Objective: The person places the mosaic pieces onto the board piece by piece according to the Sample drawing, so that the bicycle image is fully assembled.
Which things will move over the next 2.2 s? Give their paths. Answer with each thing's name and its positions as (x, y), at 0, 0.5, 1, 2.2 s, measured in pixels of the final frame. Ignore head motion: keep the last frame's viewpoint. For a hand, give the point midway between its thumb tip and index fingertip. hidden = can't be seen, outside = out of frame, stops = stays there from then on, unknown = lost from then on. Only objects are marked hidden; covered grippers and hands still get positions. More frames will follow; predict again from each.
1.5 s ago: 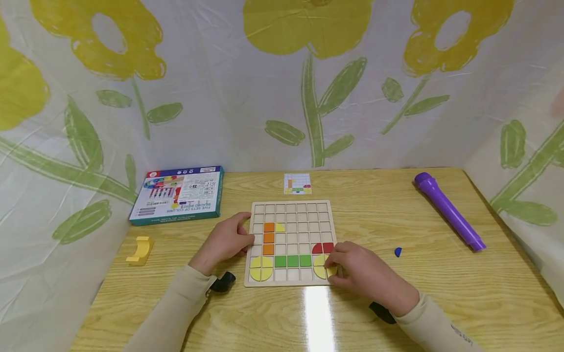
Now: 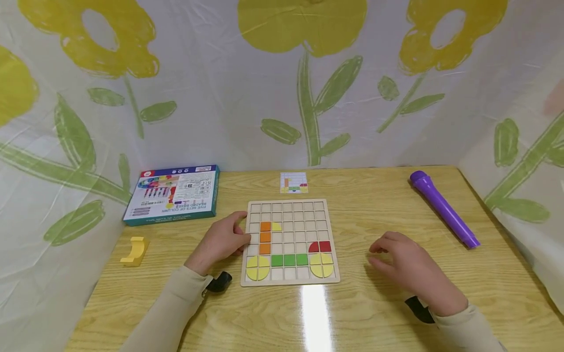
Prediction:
small blue mosaic piece: hidden (394, 249) (387, 249) (316, 255)
right hand: (362, 257) (388, 256) (376, 252) (309, 256)

